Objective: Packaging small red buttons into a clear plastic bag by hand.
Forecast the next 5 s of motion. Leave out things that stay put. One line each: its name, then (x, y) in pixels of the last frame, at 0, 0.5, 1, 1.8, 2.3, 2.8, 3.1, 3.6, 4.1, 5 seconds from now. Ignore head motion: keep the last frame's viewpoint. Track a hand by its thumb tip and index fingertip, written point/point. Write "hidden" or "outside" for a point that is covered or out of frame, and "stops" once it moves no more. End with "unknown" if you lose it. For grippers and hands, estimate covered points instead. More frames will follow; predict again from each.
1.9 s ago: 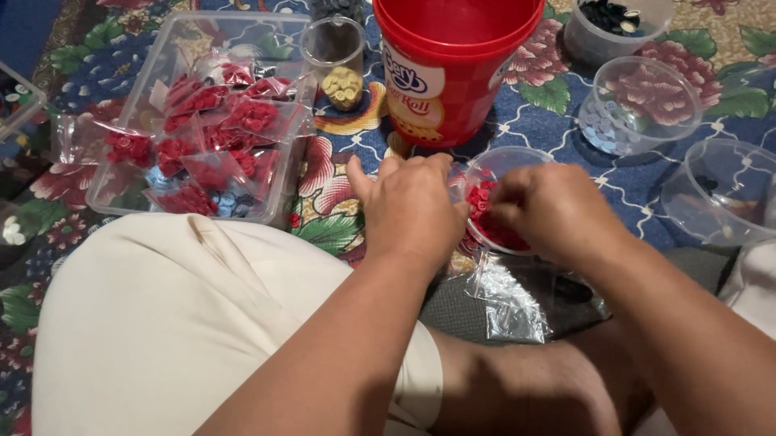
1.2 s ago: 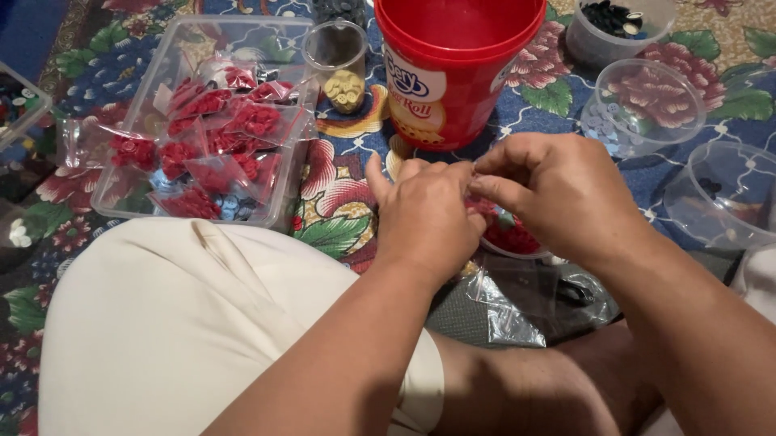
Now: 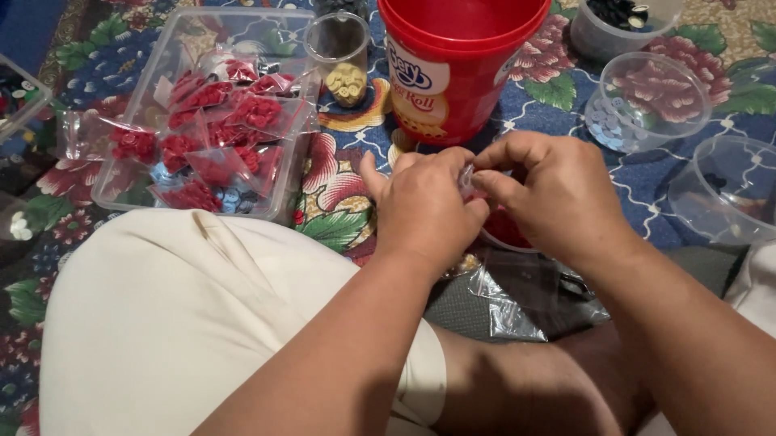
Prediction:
small clear zip bag: (467, 182) (461, 168) (458, 180) (451, 169) (463, 180) (463, 181) (465, 179) (455, 177) (475, 188) (443, 162)
left hand: (475, 201)/(470, 176) (465, 175)/(443, 150) (464, 196)/(448, 164) (457, 186)/(435, 155) (469, 191)/(452, 160) (464, 200)/(463, 172) (465, 197)/(461, 173) (461, 191)/(440, 160) (472, 202)/(465, 182) (455, 180)/(433, 147)
right hand: (485, 181)/(480, 174) (496, 157)/(490, 149) (499, 218)/(496, 215) (490, 195)/(483, 178) (486, 191)/(486, 185) (485, 184)/(476, 169) (485, 176)/(476, 167) (500, 238)/(492, 235) (498, 185)/(493, 178) (495, 230)/(494, 215)

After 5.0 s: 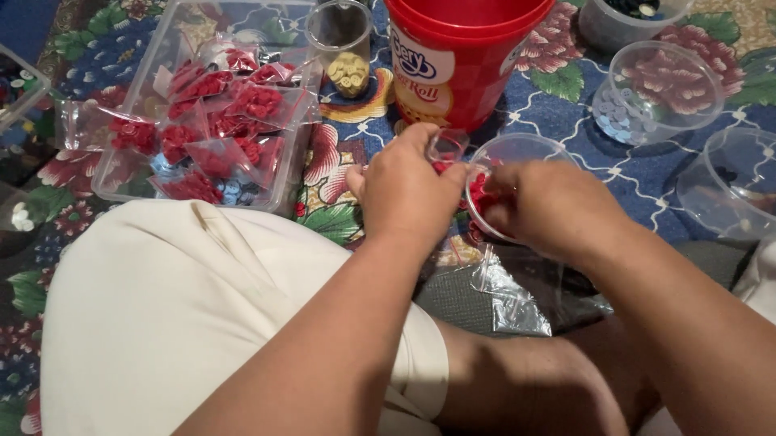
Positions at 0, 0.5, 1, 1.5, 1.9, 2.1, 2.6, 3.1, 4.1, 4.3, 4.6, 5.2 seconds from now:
small clear zip bag: (446, 151) (472, 174) (472, 170) (463, 164) (474, 170) (472, 169) (458, 163) (474, 176) (486, 150) (481, 157) (481, 165) (478, 165)
left hand: (459, 170)/(436, 136) (471, 183)/(458, 156) (475, 191)/(472, 158) (468, 184)/(451, 147) (473, 192)/(475, 166) (474, 193)/(472, 167) (465, 178)/(444, 146) (468, 191)/(459, 162) (487, 187)/(488, 156) (499, 185)/(500, 144) (485, 174)/(499, 151) (474, 140)/(484, 140)
right hand: (498, 221)/(498, 206) (512, 176)/(507, 178) (487, 160)/(479, 153) (501, 224)/(503, 222) (499, 174)/(489, 166) (483, 166)/(478, 158) (500, 231)/(488, 226) (511, 180)/(500, 167) (525, 148)/(500, 126) (511, 157)/(496, 134) (504, 165)/(484, 152) (507, 147)/(500, 145)

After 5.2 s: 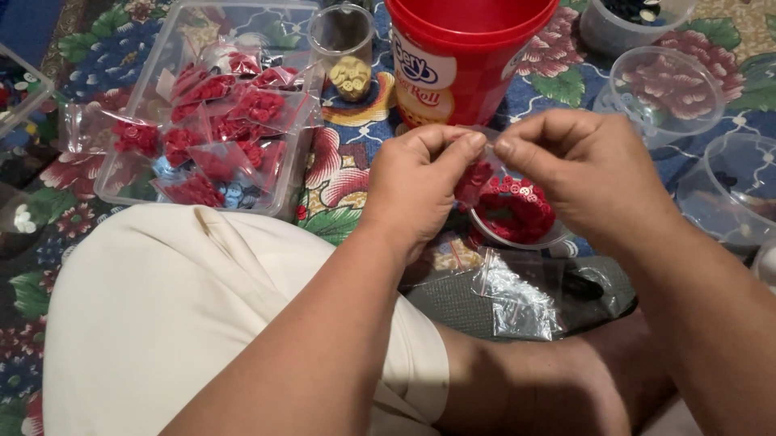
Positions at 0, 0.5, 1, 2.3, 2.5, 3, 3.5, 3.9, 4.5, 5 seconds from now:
small clear zip bag: (477, 170) (482, 159) (479, 170) (263, 86) stops
small clear zip bag: hidden hidden hidden hidden hidden (470, 227) (471, 197) (468, 182) (464, 186) (465, 188)
clear round tub of red buttons: (519, 200) (519, 200) (519, 200) (532, 196) (558, 181) (551, 184) (545, 192) stops
left hand: (473, 144)/(482, 145) (475, 137)/(475, 129) (474, 143)/(479, 144) (459, 259)/(443, 240) (462, 249)/(463, 251) (470, 187)/(481, 198) (486, 165)/(471, 144) (483, 190)/(466, 157) (459, 198)/(450, 201) (439, 196)/(440, 196)
right hand: (505, 152)/(499, 150) (516, 144)/(510, 148) (513, 145)/(504, 147) (510, 234)/(506, 228) (542, 217)/(528, 216) (524, 221)/(512, 208) (506, 168)/(510, 187) (495, 186)/(488, 175) (476, 198)/(481, 192) (497, 200)/(497, 200)

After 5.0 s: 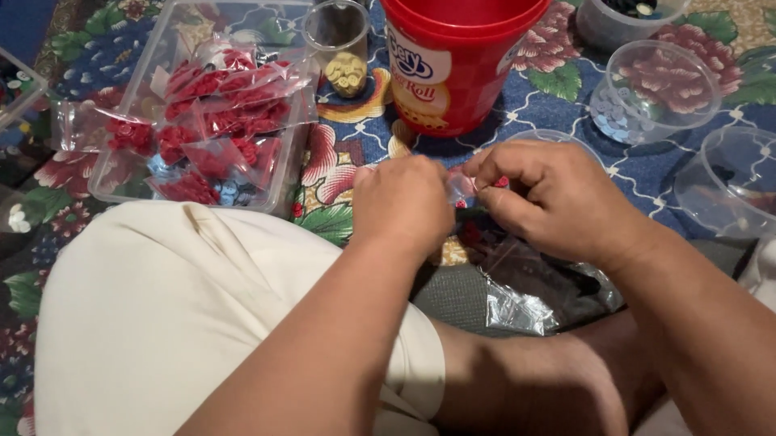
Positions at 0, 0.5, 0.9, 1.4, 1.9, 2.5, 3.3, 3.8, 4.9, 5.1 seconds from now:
small clear zip bag: (460, 188) (476, 198) (472, 197) (473, 195) (480, 198) (481, 199) (471, 185) (474, 183) (454, 151) (472, 168)
left hand: (434, 196)/(435, 196) (494, 224)/(500, 201) (479, 222)/(474, 202) (487, 222)/(476, 198) (494, 228)/(478, 200) (489, 227)/(481, 196) (489, 212)/(469, 166) (485, 210)/(481, 168) (481, 170)/(450, 123) (484, 190)/(464, 143)
right hand: (491, 199)/(491, 199) (506, 200)/(500, 214) (522, 179)/(512, 164) (528, 213)/(513, 203) (511, 209)/(490, 195) (508, 204)/(483, 188) (522, 232)/(515, 215) (489, 173)/(481, 168) (521, 215)/(514, 202) (514, 165)/(510, 155)

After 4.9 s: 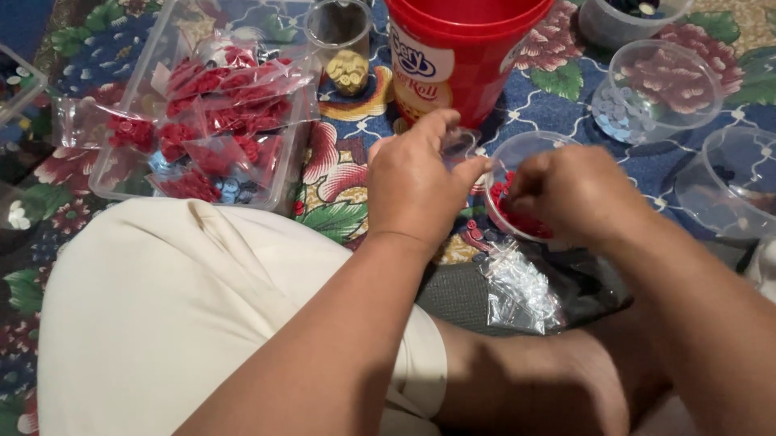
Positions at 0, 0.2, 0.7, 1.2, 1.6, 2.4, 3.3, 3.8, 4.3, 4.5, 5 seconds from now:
small clear zip bag: (460, 148) (477, 165) (485, 182) (479, 173) (479, 171) (474, 161) (479, 165) (477, 166) (483, 161) (485, 162) (475, 162)
left hand: (486, 167)/(456, 120) (489, 188)/(469, 140) (492, 202)/(489, 173) (502, 187)/(490, 163) (473, 192)/(480, 169) (487, 177)/(460, 141) (481, 181)/(468, 145) (481, 182)/(468, 147) (477, 184)/(479, 151) (477, 187)/(479, 151) (476, 177)/(468, 145)
right hand: (525, 213)/(519, 200) (520, 162)/(516, 152) (501, 180)/(494, 162) (488, 178)/(488, 167) (494, 181)/(502, 172) (530, 210)/(523, 203) (516, 172)/(518, 153) (535, 211)/(525, 206) (512, 149)/(509, 141) (517, 162)/(505, 141) (519, 233)/(524, 214)

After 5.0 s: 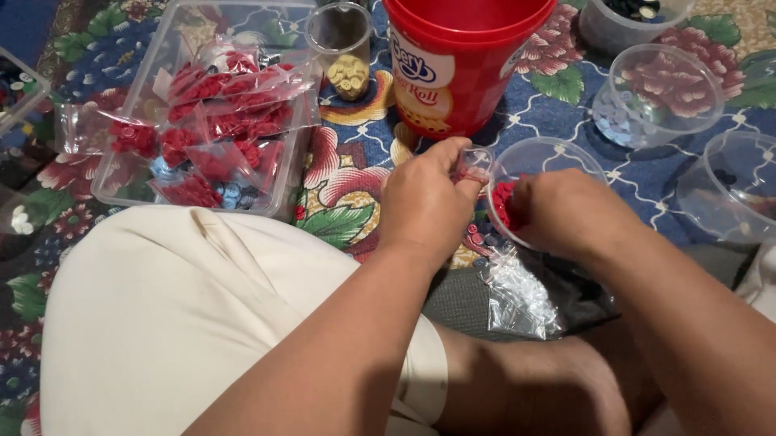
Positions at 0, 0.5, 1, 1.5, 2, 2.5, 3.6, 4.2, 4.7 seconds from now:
left hand: (474, 181)/(466, 149) (478, 189)/(471, 154) (477, 190)/(472, 159) (498, 194)/(488, 168) (494, 183)/(472, 149) (484, 185)/(466, 145) (482, 172)/(456, 130) (484, 186)/(473, 146) (475, 197)/(476, 140)
right hand: (518, 237)/(523, 217) (513, 150)/(512, 131) (504, 162)/(487, 146) (504, 174)/(486, 161) (521, 161)/(520, 152) (531, 206)/(527, 190) (529, 232)/(524, 221) (515, 172)/(504, 158) (484, 187)/(486, 186)

